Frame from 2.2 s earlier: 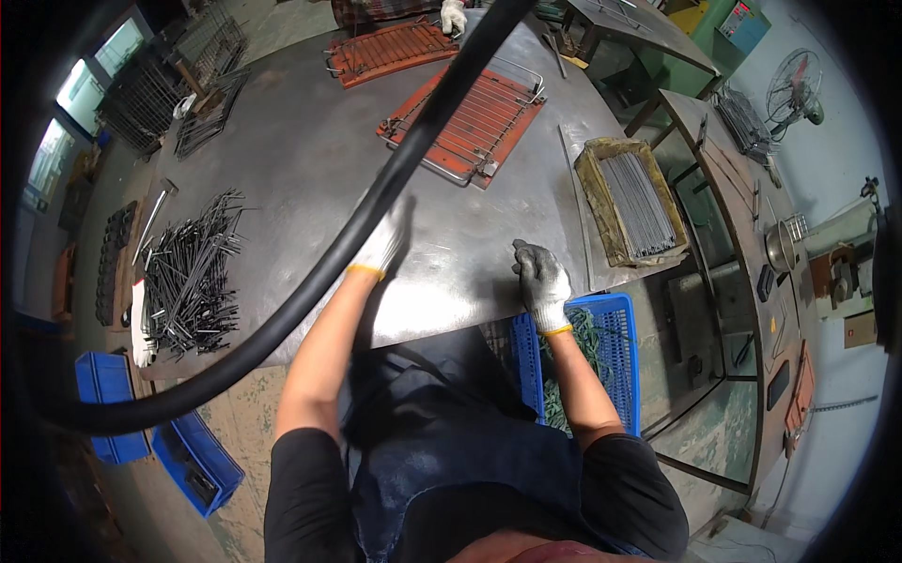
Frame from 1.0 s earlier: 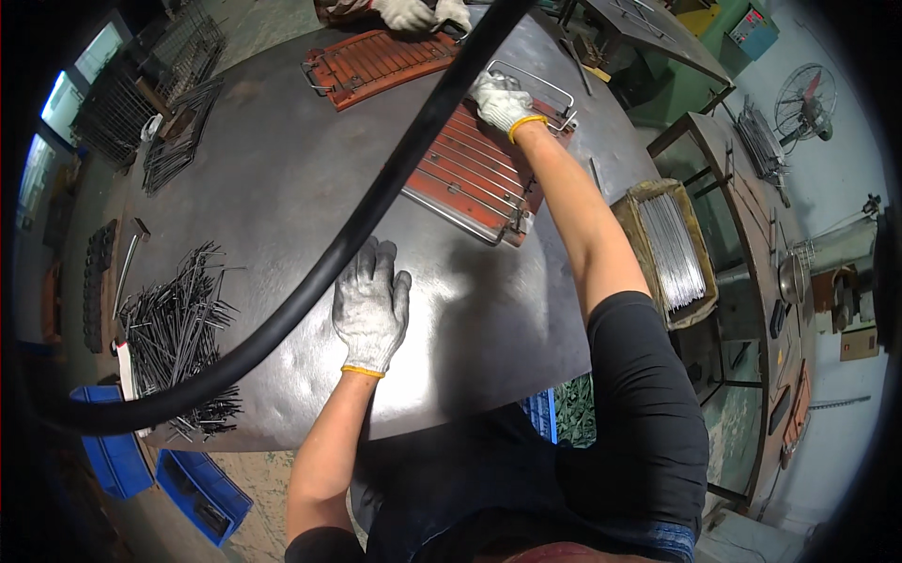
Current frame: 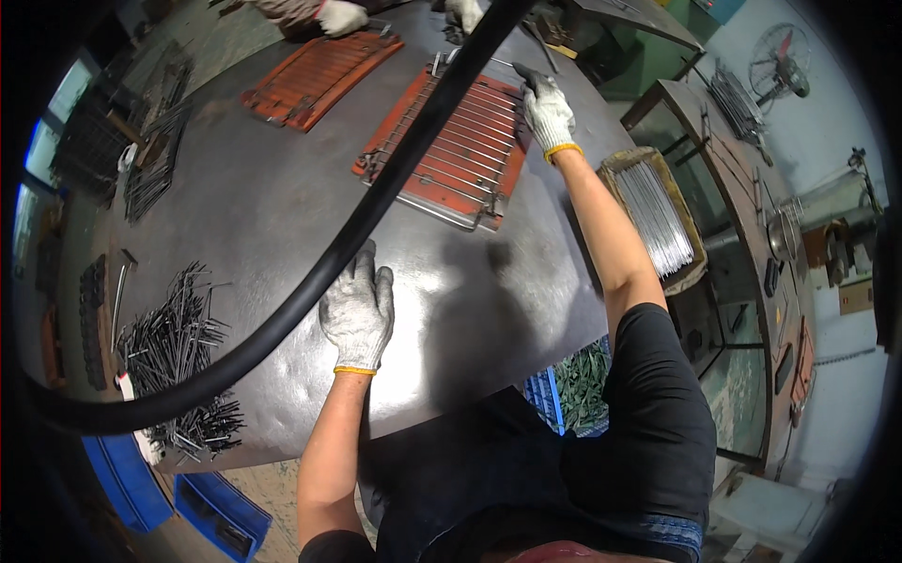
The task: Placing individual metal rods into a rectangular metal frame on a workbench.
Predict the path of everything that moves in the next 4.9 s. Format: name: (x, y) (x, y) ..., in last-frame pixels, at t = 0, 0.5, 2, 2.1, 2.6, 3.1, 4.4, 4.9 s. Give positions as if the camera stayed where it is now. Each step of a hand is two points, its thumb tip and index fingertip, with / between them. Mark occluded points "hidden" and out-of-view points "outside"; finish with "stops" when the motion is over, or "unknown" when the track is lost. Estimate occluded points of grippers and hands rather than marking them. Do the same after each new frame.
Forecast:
orange jig with metal frame: (450, 144) (451, 32) (451, 32) (451, 32) (451, 32) (451, 32) hidden hidden
orange jig with metal frame: (321, 77) (321, 77) (272, 196) (287, 216) (390, 296) (386, 286) stops
bundle of straight metal rods: hidden hidden hidden hidden hidden (641, 203) (548, 282) (445, 336)
left hand: (381, 276)/(368, 249) (384, 273)/(371, 246) (285, 230)/(306, 221) (293, 260)/(315, 252) (286, 351)/(313, 344) (281, 350)/(307, 338) (305, 355)/(271, 332) (472, 369)/(472, 341)
right hand: (524, 86)/(519, 66) (535, 122)/(532, 113) (536, 289)/(524, 273) (536, 287)/(525, 272) (591, 236)/(590, 210) (638, 217)/(641, 210) (549, 303)/(535, 286) (448, 370)/(448, 351)

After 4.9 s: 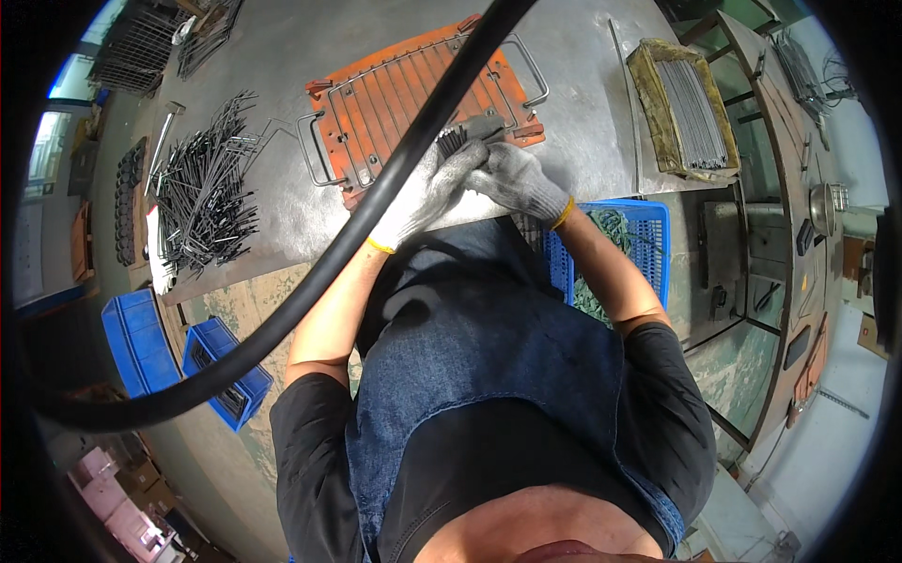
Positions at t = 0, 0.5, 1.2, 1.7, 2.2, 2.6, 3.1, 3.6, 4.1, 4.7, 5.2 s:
bundle of straight metal rods: (462, 139) (461, 156) (461, 107) (459, 100) (456, 101) (465, 105) (438, 102) (425, 109) (417, 112) stops
left hand: (479, 155)/(485, 136) (485, 176)/(494, 159) (455, 82)/(473, 88) (459, 82)/(457, 96) (481, 82)/(474, 55) (495, 88)/(495, 60) (466, 98)/(470, 65) (430, 113)/(429, 75) (388, 140)/(393, 102) (388, 136)/(382, 103) (275, 134)/(263, 129)
right hand: (461, 182)/(466, 172) (462, 192)/(460, 168) (467, 139)/(453, 144) (467, 129)/(456, 119) (484, 133)/(480, 130) (545, 79)/(552, 79) (544, 79)/(541, 81) (544, 75)/(542, 78) (546, 77)/(545, 79) (535, 77)/(537, 77) (545, 98)/(547, 91)

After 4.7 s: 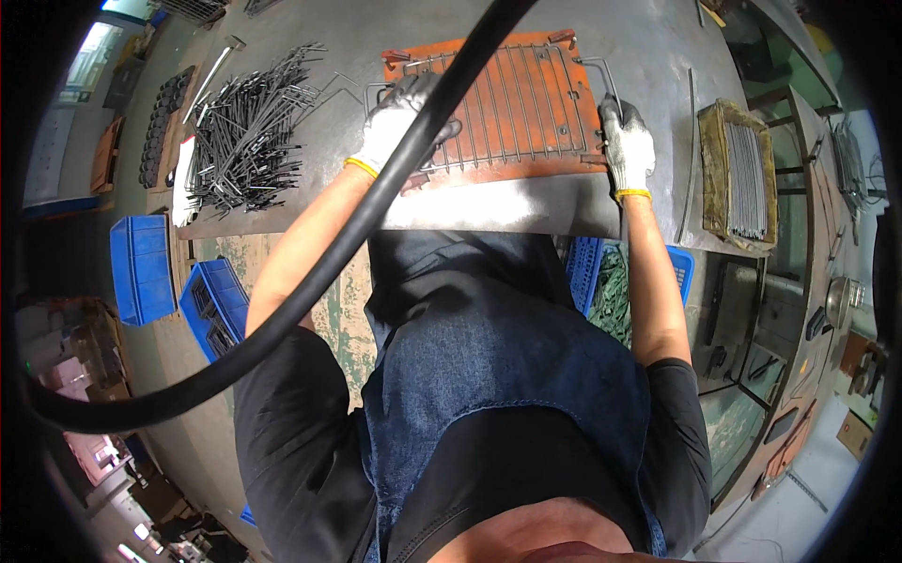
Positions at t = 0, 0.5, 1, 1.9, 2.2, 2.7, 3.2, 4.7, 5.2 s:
thin bent metal rod: hidden hidden (256, 83) (586, 105) (568, 103) (570, 110) stops
thin bent metal rod: hidden hidden hidden hidden hidden hidden hidden (438, 97) (422, 107)
left hand: (456, 124)/(457, 89) (339, 92)/(328, 83) (267, 99)/(268, 100) (581, 111)/(587, 121) (588, 124)/(564, 129) (582, 120)/(576, 97) (580, 116)/(574, 92) (450, 104)/(465, 111) (443, 117)/(434, 95)
right hand: (612, 106)/(612, 105) (616, 129)/(618, 121) (615, 125)/(616, 122) (587, 176)/(583, 156) (574, 163)/(567, 160) (574, 164)/(573, 164) (600, 162)/(609, 139) (473, 163)/(465, 153) (429, 192)/(423, 160)

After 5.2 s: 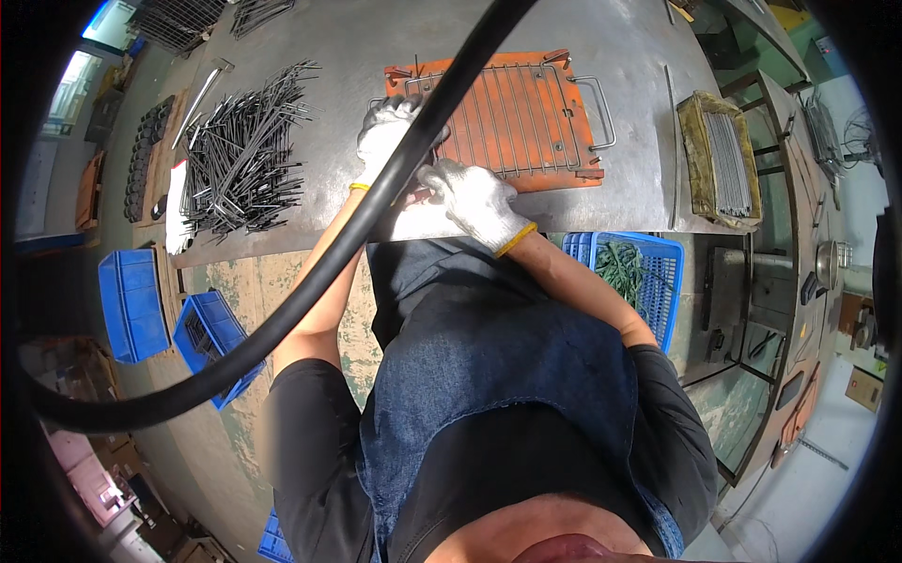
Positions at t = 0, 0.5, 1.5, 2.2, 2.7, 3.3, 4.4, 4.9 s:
orange jig with metal frame: (493, 122) (493, 122) (493, 122) (489, 124) (510, 122) (598, 22) stops
bundle of straight metal rods: (493, 120) (493, 120) (493, 120) (486, 123) (512, 121) (598, 21) stops
thin bent metal rod: (421, 120) (421, 122) (420, 123) (423, 127) (451, 152) hidden hidden hidden
left hand: (442, 129)/(431, 108) (433, 136)/(429, 113) (443, 138)/(445, 121) (402, 118)/(379, 92) (418, 174)/(424, 185) (576, 67)/(567, 72) (393, 93)/(385, 79) (391, 92)/(384, 78)
right hand: (434, 202)/(426, 171) (435, 205)/(424, 184) (437, 186)/(423, 166) (518, 83)/(508, 72) (630, 185)/(633, 173) (631, 180)/(632, 166) (615, 133)/(616, 125) (615, 132)/(615, 124)

